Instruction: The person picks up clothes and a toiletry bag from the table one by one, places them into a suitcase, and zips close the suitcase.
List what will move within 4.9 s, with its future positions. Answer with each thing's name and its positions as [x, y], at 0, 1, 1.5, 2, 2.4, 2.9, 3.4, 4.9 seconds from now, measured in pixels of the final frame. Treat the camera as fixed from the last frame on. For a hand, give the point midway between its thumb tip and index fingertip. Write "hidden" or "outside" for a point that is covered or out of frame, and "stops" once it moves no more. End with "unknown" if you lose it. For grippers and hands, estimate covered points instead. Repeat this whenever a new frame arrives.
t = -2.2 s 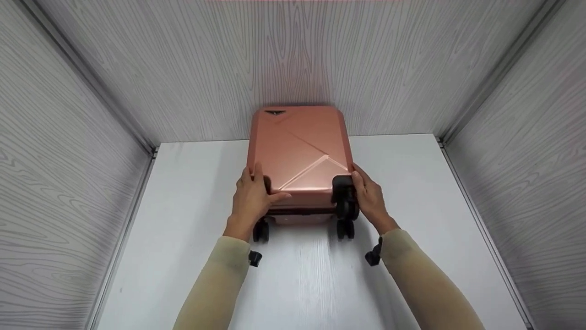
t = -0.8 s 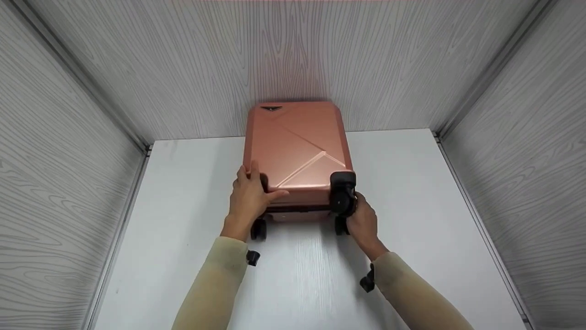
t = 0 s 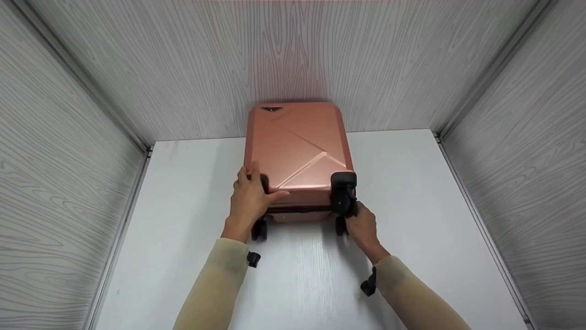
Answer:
right hand: [341, 206] [349, 172] [355, 178] [359, 190] [359, 198] [353, 197] [350, 203] [344, 195]

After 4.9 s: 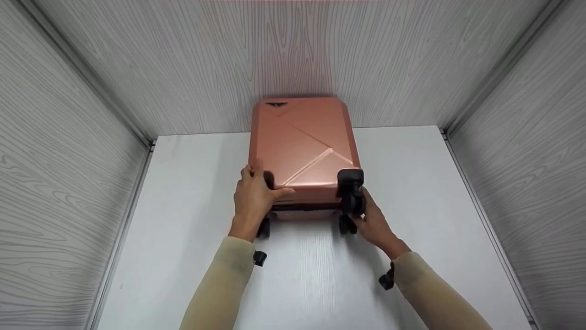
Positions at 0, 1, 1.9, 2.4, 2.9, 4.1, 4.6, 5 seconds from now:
right hand: [349, 193] [345, 194] [340, 206] [337, 209] [332, 212] [319, 214] [310, 214] [296, 216]

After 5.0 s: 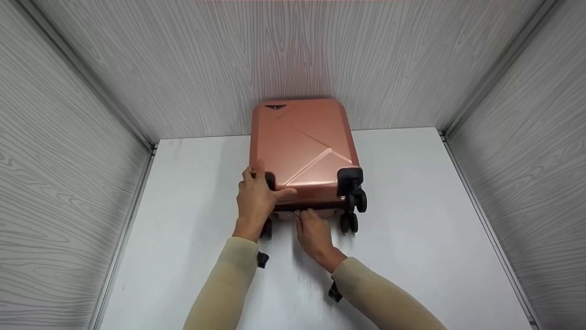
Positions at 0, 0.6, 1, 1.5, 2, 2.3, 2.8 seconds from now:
left hand: [275, 170] [275, 171] [274, 171] [275, 170] [275, 170] [274, 171] [281, 190]
right hand: [295, 215] [291, 215] [291, 216] [297, 211] [316, 189] [330, 173] [331, 168]

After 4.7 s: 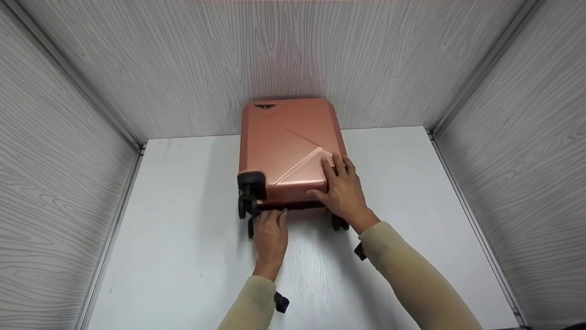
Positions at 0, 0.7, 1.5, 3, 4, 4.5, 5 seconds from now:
left hand: [281, 210] [266, 213] [259, 214] [235, 212] [228, 197] [227, 191] [228, 189]

